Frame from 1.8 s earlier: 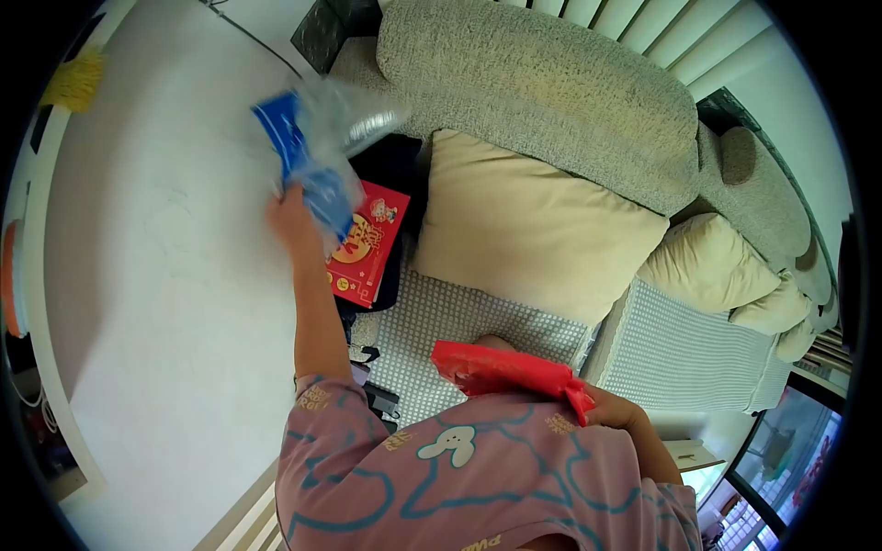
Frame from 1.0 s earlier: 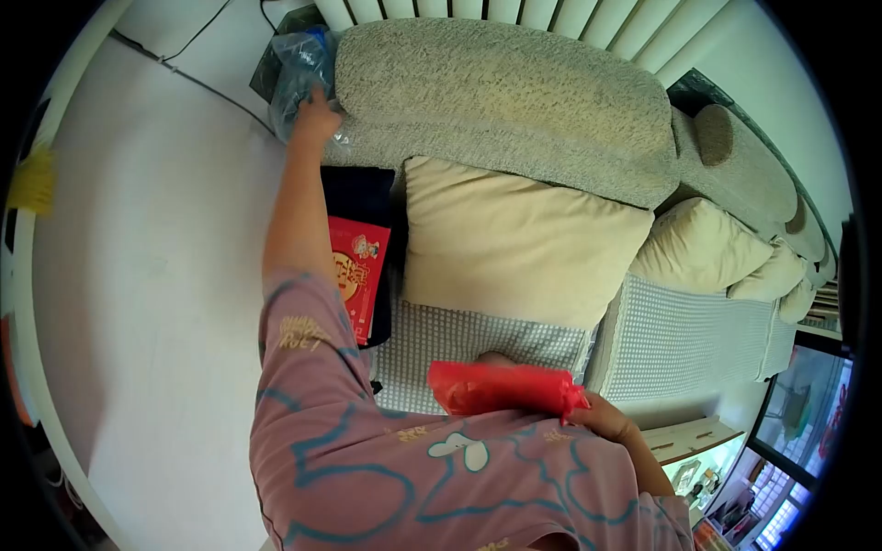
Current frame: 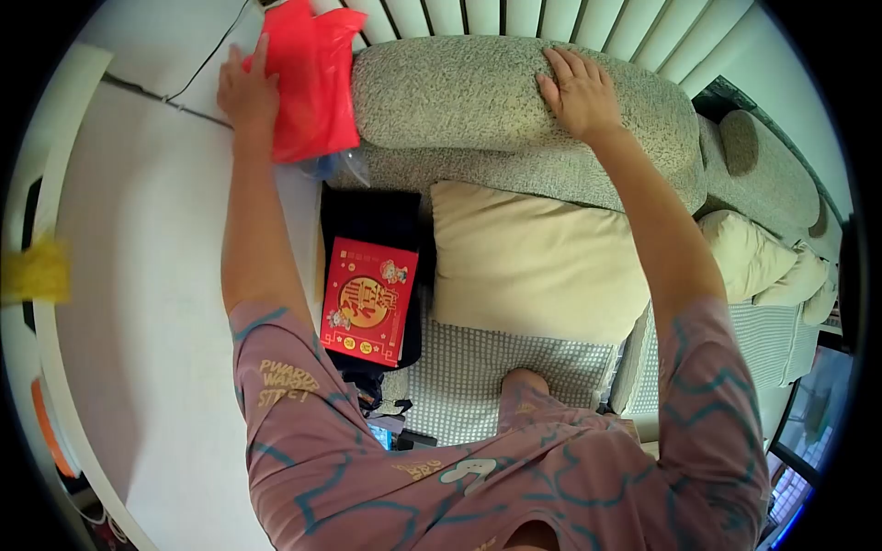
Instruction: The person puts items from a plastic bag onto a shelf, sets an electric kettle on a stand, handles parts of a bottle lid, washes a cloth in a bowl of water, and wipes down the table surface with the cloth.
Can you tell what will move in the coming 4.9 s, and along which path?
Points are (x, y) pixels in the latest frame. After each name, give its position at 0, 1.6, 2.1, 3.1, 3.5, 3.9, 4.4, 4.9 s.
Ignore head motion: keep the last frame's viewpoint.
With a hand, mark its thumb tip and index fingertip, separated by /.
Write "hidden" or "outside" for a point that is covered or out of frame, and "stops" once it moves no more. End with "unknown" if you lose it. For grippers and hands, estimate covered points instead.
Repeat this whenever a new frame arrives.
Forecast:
red plastic bag: (311, 83) (322, 132) (322, 132) (322, 132) (322, 132) hidden hidden hidden

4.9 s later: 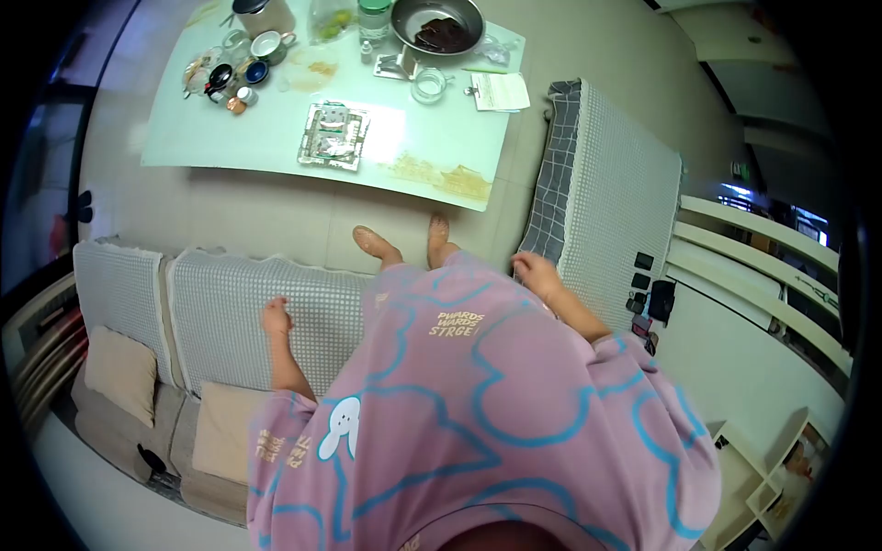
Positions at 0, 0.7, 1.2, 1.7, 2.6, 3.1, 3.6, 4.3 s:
green pen: hidden (494, 69) (494, 69) (471, 65) (488, 61) (498, 72) (498, 72) (492, 94)
white folding phone stand: (394, 65) (394, 65) (394, 65) (394, 65) (379, 83) (498, 136) (505, 138) (497, 95)
left hand: (281, 299)/(288, 301) (456, 275)/(452, 273) (461, 282)/(456, 278) (430, 134)/(426, 142) (395, 80)/(382, 74) (489, 118)/(478, 109) (489, 128)/(491, 131) (492, 108)/(491, 115)
right hand: (517, 263)/(518, 261) (560, 196)/(555, 197) (533, 109)/(535, 110) (481, 70)/(479, 69) (476, 90)/(467, 80) (499, 127)/(476, 124) (514, 123)/(494, 117) (513, 87)/(503, 84)

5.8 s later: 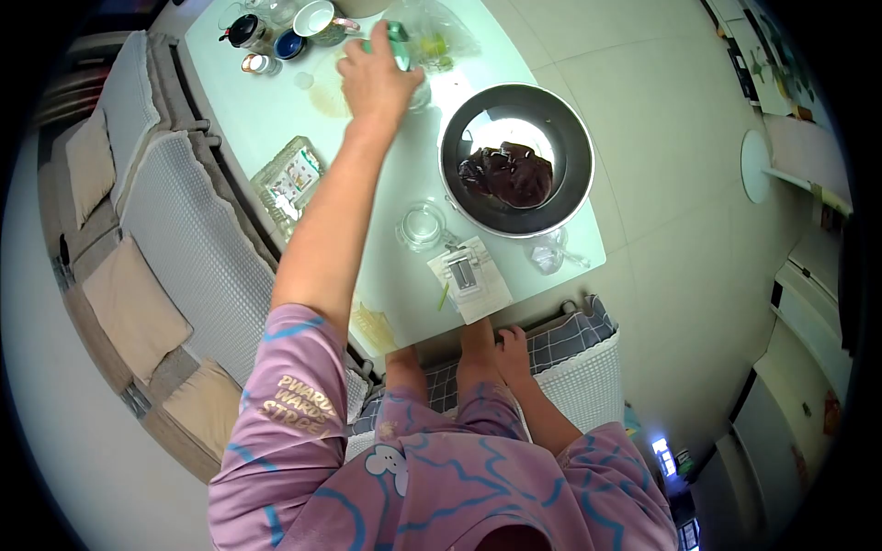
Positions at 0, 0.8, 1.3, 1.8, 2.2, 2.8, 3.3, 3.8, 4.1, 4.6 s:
clear bottle with green lid: (398, 58) (303, 47) (297, 42) stops
small white bottle: (391, 117) (391, 117) (391, 117) (345, 90) (297, 84) stops
clear bag of green fruit: (437, 41) (437, 41) (437, 41) (437, 41) (437, 41) (437, 41) (416, 44) (358, 57) stops
glass mug: (420, 225) (420, 225) (420, 225) (420, 225) (420, 225) (420, 225) (420, 225) (420, 225) (422, 224) (368, 157)
left hand: (421, 71)/(386, 23) (305, 28)/(254, 19) (355, 100)/(335, 76) (366, 87)/(351, 87) (317, 82)/(300, 83) (370, 55)/(353, 46) (379, 10)/(354, 10) (355, 68)/(336, 65) (407, 230)/(391, 216) (349, 168)/(356, 180)
right hand: (500, 344)/(502, 331) (494, 343)/(495, 333) (479, 350)/(481, 345) (463, 391)/(467, 377) stops

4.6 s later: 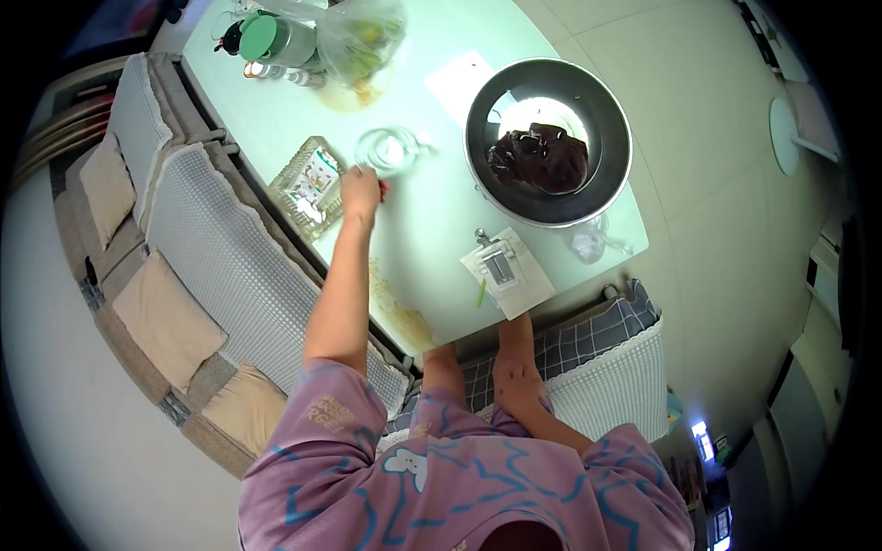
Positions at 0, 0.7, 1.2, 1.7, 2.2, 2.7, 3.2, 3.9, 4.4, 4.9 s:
notepad with metal clip: (507, 274) (507, 274) (504, 274) (500, 274) (490, 283) (450, 305) stops
green pen: (481, 293) (481, 293) (481, 292) (479, 289) (462, 276) (417, 301) (420, 308) stops
glass mug: (387, 152) (340, 96) stops
small crumpled clear plastic bag: (588, 241) (588, 241) (588, 241) (588, 241) (588, 241) (569, 249) (549, 257) (470, 294) stops
left hand: (368, 165)/(377, 177) (326, 112)/(336, 119) (489, 300)/(470, 291) (482, 302)/(474, 302) (466, 298)/(462, 294) (416, 321)/(413, 315) (416, 356)/(415, 352) (424, 309)/(420, 306) (428, 361)/(427, 354) (568, 378)/(566, 369)
right hand: (499, 390)/(505, 369) (506, 387)/(510, 374) (537, 274)/(541, 259) (527, 273)/(524, 250) (517, 283)/(511, 260) (518, 280)/(528, 265) (553, 265)/(565, 258) (474, 307)/(484, 296) (540, 331)/(545, 318) (705, 308)/(699, 299)

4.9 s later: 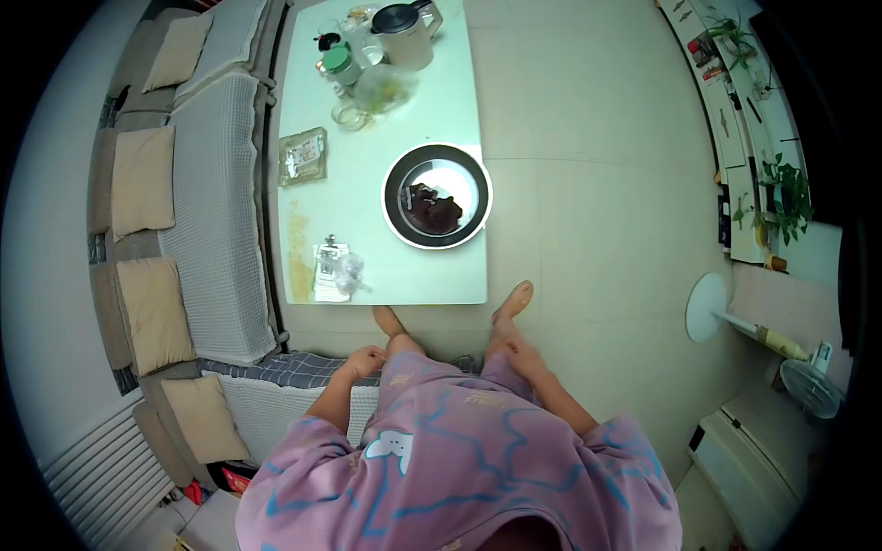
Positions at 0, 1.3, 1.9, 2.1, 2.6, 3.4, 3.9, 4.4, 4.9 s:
white electric kettle with black lid: (404, 33) (404, 33) (402, 38) (412, 22) (413, 22) (381, 81) (373, 90) (362, 94) (354, 91)
left hand: (378, 354)/(381, 350) (461, 179)/(458, 180) (587, 144)/(579, 150) (554, 161)/(546, 166) (514, 161)/(509, 165) (535, 193)/(533, 195) (524, 203)/(523, 206) stops
right hand: (506, 351)/(505, 345) (474, 3)/outside (433, 20)/(429, 18) (446, 5)/(443, 5) (449, 2)/(450, 2) (343, 73)/(357, 56) (320, 91)/(328, 73) (306, 103)/(313, 91) (297, 102)/(299, 89)

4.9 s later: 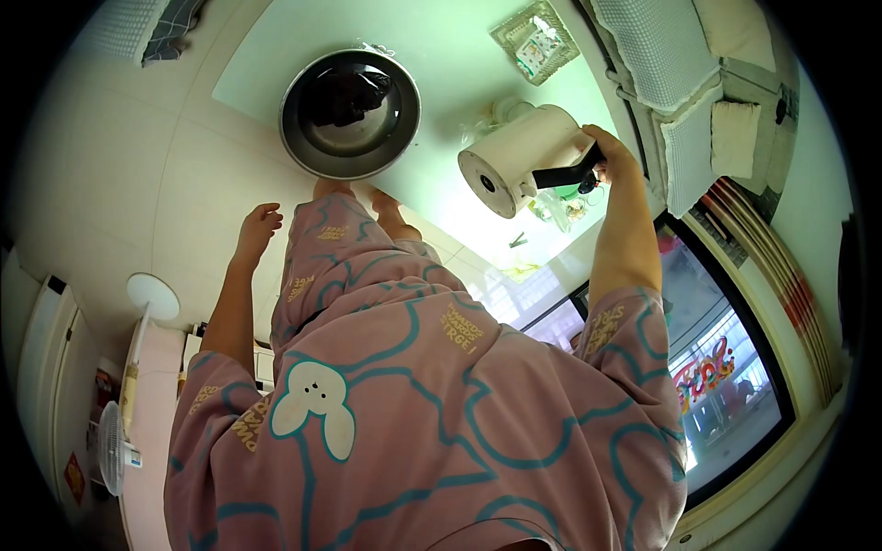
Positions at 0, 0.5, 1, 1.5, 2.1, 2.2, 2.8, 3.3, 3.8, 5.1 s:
white electric kettle with black lid: (524, 158) (530, 162) (529, 163) (517, 216) (448, 413) (439, 423) (399, 447) (403, 454) (400, 442) (399, 435)
left hand: (276, 213)/(279, 206) (279, 215)/(282, 208) (276, 217)/(279, 210) (268, 211)/(270, 201) (390, 266)/(384, 256) (405, 290)/(395, 279) (469, 344)/(470, 342) (455, 404)/(455, 401) (447, 418)/(447, 412) (439, 425)/(438, 419)
right hand: (582, 126)/(588, 145) (587, 124)/(594, 139) (585, 124)/(591, 138) (535, 210)/(536, 215) (418, 412)/(417, 410) (411, 420)/(410, 417) (387, 445)/(382, 443) (394, 450)/(391, 448) (396, 436)/(391, 434) (394, 432)/(390, 431)

